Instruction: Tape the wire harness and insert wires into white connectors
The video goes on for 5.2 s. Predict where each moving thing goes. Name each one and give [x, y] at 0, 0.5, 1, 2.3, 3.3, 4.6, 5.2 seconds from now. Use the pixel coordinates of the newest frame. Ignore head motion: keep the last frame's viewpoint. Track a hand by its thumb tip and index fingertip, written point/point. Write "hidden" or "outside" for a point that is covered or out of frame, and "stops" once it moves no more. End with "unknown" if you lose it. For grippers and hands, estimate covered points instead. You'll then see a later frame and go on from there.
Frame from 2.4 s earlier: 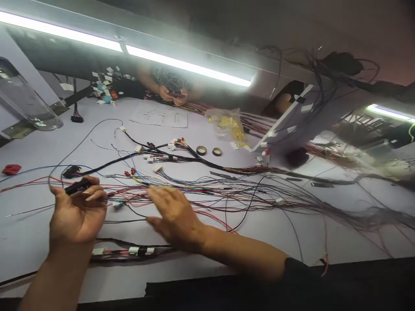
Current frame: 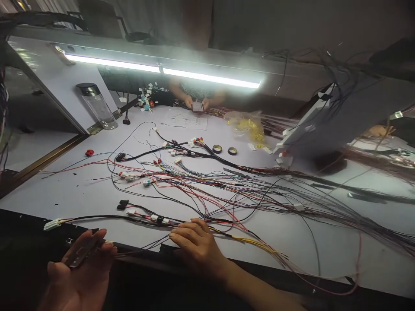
black connector with wires: [83, 252] [80, 249] [77, 246] [85, 242] [115, 231] hidden hidden
right hand: [176, 250]/[170, 238] [178, 245]/[172, 236] [182, 243]/[178, 242] [180, 242]/[177, 243] [185, 245]/[181, 242] unknown

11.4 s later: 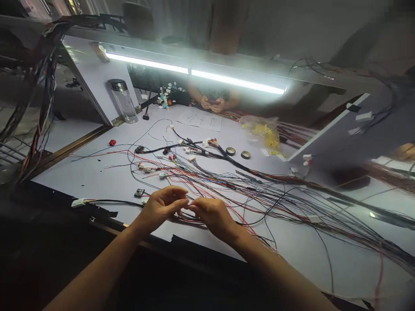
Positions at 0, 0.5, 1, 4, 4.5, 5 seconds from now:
white connector with dark wires: [189, 201] [177, 194] [176, 193] hidden [97, 173] [95, 175]
left hand: [187, 206]/[189, 193] [175, 198]/[177, 189] [174, 195]/[175, 188] unknown
right hand: [191, 208]/[191, 210] [184, 203]/[182, 216] [183, 203]/[181, 207] unknown

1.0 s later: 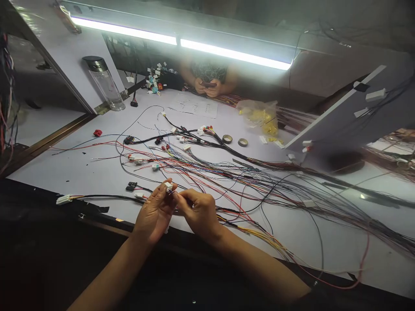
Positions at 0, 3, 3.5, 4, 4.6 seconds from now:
white connector with dark wires: [169, 187] hidden [78, 168] [77, 170] [76, 172]

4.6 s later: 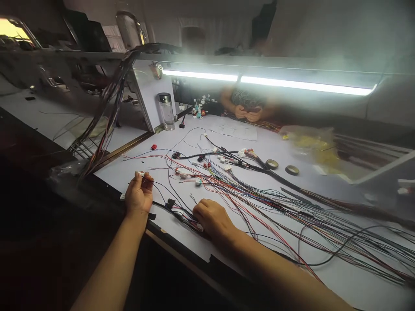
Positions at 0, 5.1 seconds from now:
right hand: [195, 214]/[194, 217] [250, 152]/[249, 150]

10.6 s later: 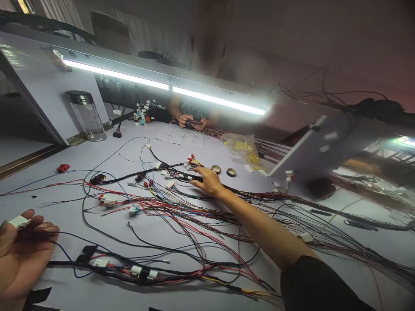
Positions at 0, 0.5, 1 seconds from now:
right hand: [192, 181]/[193, 171] [193, 170]/[194, 176] [187, 180]/[187, 177]

